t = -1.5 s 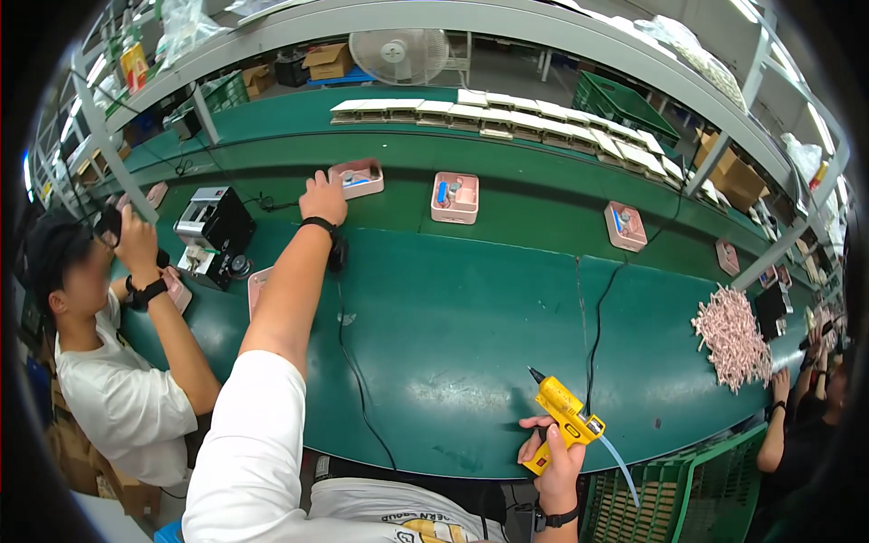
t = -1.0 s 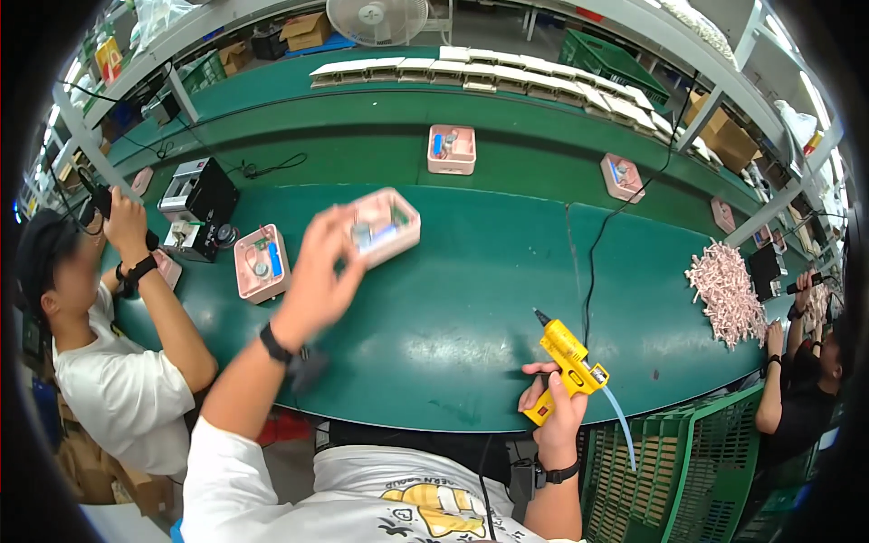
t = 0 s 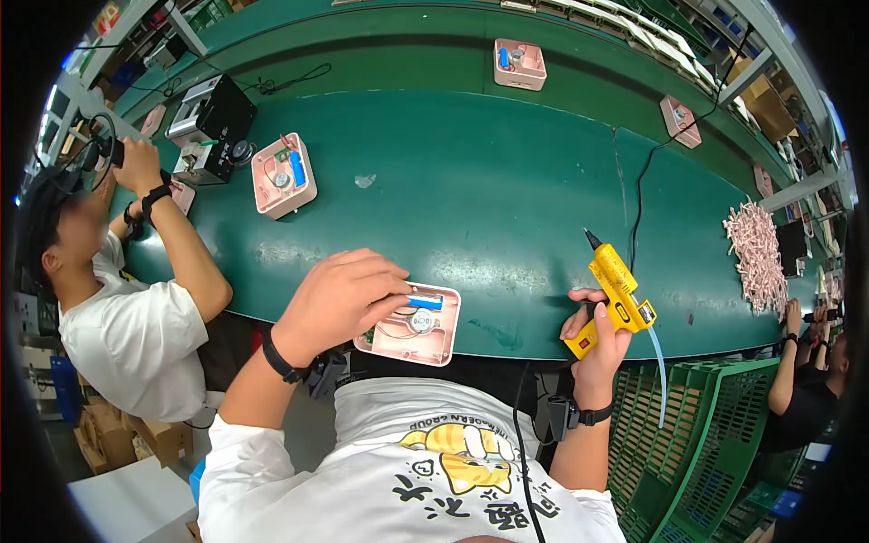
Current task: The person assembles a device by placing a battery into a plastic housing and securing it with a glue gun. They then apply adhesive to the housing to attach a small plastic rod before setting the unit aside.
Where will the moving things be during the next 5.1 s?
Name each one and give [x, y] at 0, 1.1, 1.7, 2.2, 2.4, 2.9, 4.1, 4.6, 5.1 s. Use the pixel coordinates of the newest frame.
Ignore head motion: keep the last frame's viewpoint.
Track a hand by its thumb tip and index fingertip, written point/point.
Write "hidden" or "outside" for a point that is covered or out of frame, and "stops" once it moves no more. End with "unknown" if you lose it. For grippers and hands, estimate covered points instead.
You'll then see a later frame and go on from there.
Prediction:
yellow hot glue gun: [616, 285] [448, 302] [510, 316] [513, 320] [526, 318] [515, 318] [468, 326] [457, 312] [603, 287]
pink plastic housing: [409, 323] [364, 295] [376, 305] [392, 309] [394, 308] [395, 310] [388, 313] [380, 315] [398, 232]
blue cylindrical battery: [422, 301] [322, 241] [371, 267] [388, 283] [393, 285] [400, 285] [385, 288] [370, 290] [391, 212]
left hand: [404, 300]/[395, 288] [370, 272]/[373, 251] [397, 289]/[402, 265] [413, 300]/[404, 285] [417, 303]/[407, 284] [411, 296]/[410, 284] [392, 315]/[417, 285] [382, 310]/[407, 285] [385, 209]/[395, 197]
right hand: [601, 305]/[594, 294] [447, 331]/[450, 326] [501, 338]/[500, 337] [505, 341]/[508, 348] [511, 340]/[507, 337] [504, 341]/[501, 330] [464, 357]/[459, 349] [451, 341]/[447, 329] [591, 302]/[575, 296]

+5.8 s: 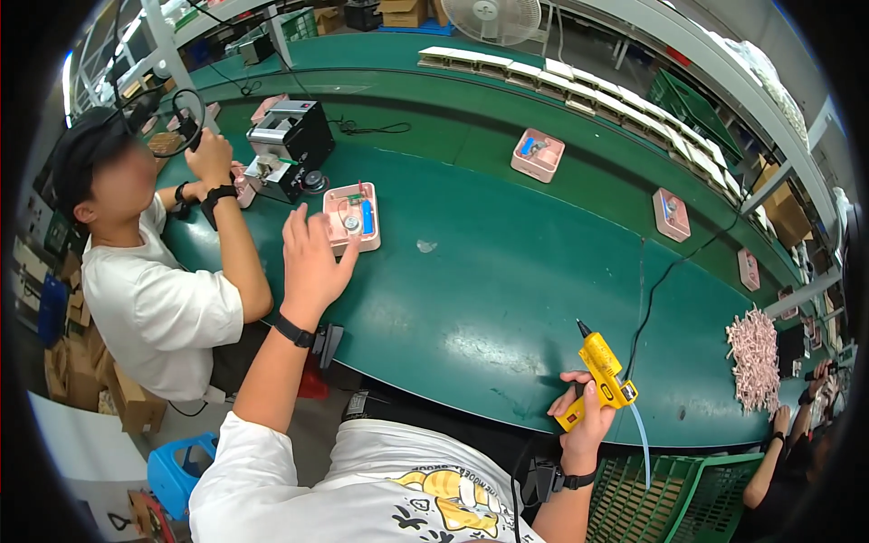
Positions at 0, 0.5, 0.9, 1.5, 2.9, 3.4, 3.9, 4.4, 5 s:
yellow hot glue gun: [604, 369] [605, 371] [604, 370] [527, 382] [519, 364] [531, 370] [521, 372] [518, 377] [478, 371]
pink plastic housing: [350, 219] [389, 271] [442, 349] [442, 358] [441, 355] [442, 357] [440, 366] stops
blue cylindrical battery: [367, 217] [381, 256] [448, 329] [438, 305] [446, 324] [452, 338] [449, 346] stops
left hand: [351, 242]/[330, 211] [393, 308]/[388, 250] [426, 354]/[428, 319] [424, 326]/[416, 327] [426, 331]/[417, 323] [434, 339]/[426, 331] [429, 337]/[431, 327] [430, 342]/[436, 333] [411, 355]/[443, 329]
right hand: [591, 382]/[581, 377] [594, 383]/[583, 377] [592, 384]/[581, 378] [519, 400]/[506, 397] [504, 379]/[506, 391] [517, 383]/[510, 385] [506, 391]/[505, 385] [503, 396]/[502, 393] [467, 391]/[465, 390]

